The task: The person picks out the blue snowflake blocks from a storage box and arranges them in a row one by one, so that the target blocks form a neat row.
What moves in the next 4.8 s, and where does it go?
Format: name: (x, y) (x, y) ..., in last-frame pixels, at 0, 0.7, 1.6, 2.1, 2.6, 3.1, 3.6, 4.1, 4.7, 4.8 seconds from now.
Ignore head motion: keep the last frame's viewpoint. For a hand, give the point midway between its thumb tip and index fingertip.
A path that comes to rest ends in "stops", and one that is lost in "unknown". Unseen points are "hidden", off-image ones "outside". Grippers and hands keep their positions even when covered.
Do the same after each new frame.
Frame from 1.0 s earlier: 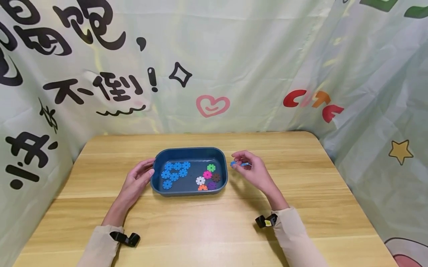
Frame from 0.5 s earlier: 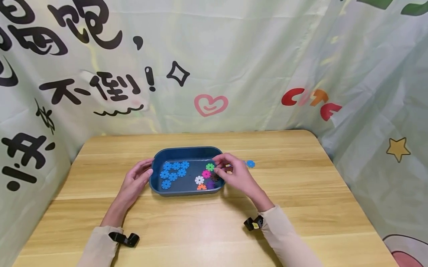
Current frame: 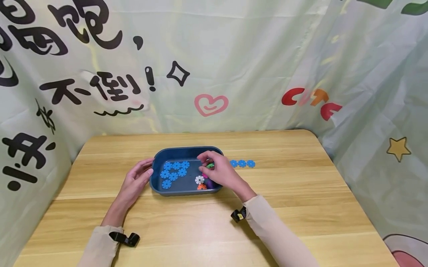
blue snowflake block: (185, 165) (185, 165) (187, 169) (189, 169) (189, 167) (190, 160) (193, 158) (198, 157) (205, 158) (207, 158)
right hand: (201, 165) (190, 165) (188, 168) (190, 169) (191, 166) (192, 160) (196, 157) (201, 156) (207, 158) (208, 159)

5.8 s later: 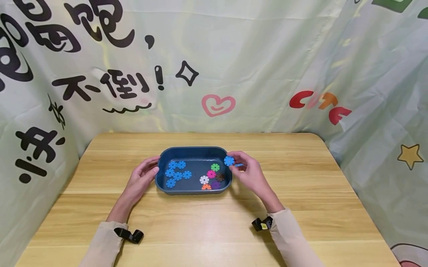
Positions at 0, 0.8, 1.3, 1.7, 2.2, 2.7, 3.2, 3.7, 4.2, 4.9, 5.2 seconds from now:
blue snowflake block: (229, 161) (247, 159) (253, 159) (257, 160) (262, 159) (266, 161) (266, 164) stops
right hand: (232, 162) (250, 159) (256, 160) (260, 161) (265, 160) (270, 162) (271, 165) (269, 166) (268, 166) (268, 164) (265, 161)

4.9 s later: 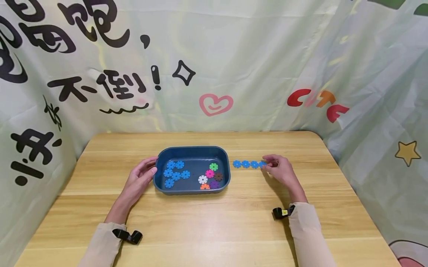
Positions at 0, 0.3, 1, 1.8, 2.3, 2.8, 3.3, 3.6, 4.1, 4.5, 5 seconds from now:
right hand: (267, 163) (263, 160) (247, 158) (224, 168) (209, 171) (198, 169) (192, 169) (189, 170) (186, 174) (186, 176) (190, 171)

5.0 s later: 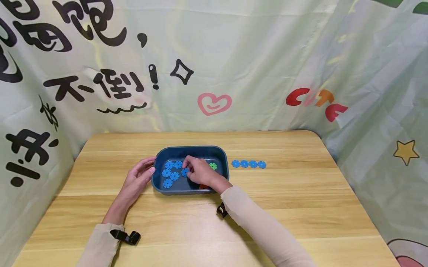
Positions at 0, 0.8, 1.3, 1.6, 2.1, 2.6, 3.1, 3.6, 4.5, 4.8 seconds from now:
blue snowflake block: (185, 172) (189, 164) (197, 160) (200, 161) (209, 162) (219, 164) (231, 164) (245, 160) (258, 157) (262, 157)
right hand: (188, 171) (191, 162) (198, 161) (202, 162) (210, 164) (221, 165) (235, 165) (247, 160) (261, 157) (266, 157)

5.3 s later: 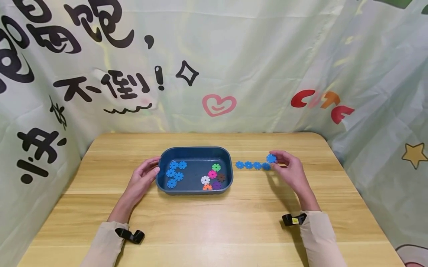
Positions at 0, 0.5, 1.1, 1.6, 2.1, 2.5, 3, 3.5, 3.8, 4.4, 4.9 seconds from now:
blue snowflake block: (272, 159) (277, 161) (277, 165) stops
right hand: (276, 159) (281, 161) (282, 165) (280, 167) (280, 167) (280, 166) (274, 162) (264, 160) (259, 160) (241, 164) (228, 165)

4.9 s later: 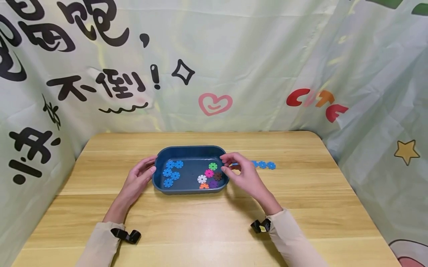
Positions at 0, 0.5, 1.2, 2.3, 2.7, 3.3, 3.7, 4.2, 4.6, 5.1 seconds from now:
right hand: (225, 164) (212, 165) (196, 162) (183, 162) (181, 165) (181, 165) (181, 166) (183, 166) (185, 162) (184, 160)

